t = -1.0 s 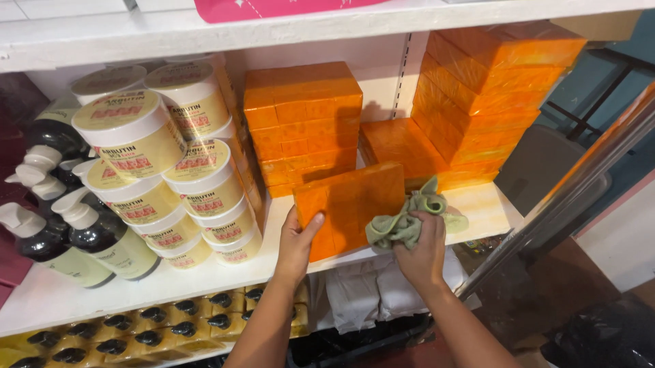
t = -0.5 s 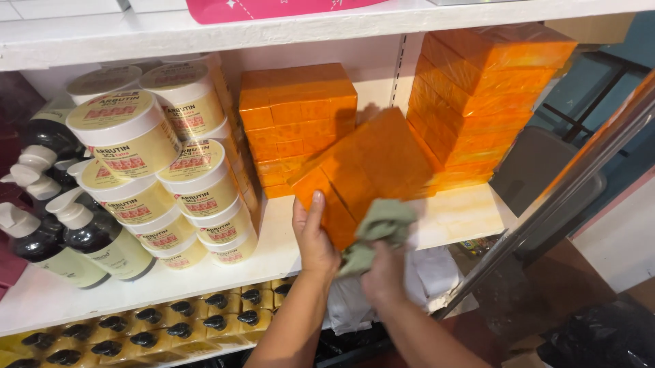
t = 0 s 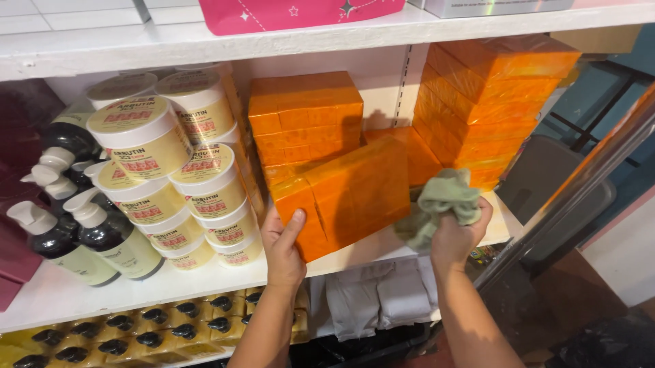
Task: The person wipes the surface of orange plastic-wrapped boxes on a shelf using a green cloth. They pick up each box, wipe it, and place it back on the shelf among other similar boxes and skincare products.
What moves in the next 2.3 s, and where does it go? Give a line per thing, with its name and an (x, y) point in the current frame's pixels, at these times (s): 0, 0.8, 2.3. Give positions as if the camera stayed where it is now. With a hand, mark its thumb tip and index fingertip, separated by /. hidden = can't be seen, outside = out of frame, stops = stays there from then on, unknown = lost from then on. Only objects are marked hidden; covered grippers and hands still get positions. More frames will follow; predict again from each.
orange plastic-wrapped box: (343, 199) (368, 205) (310, 90)
green cloth: (440, 208) hidden (443, 189)
left hand: (301, 212)/(298, 191) (328, 238)/(316, 201) (282, 104)/(267, 85)
right hand: (445, 208)/(465, 192) (452, 177)/(393, 206) (382, 71)/(366, 85)

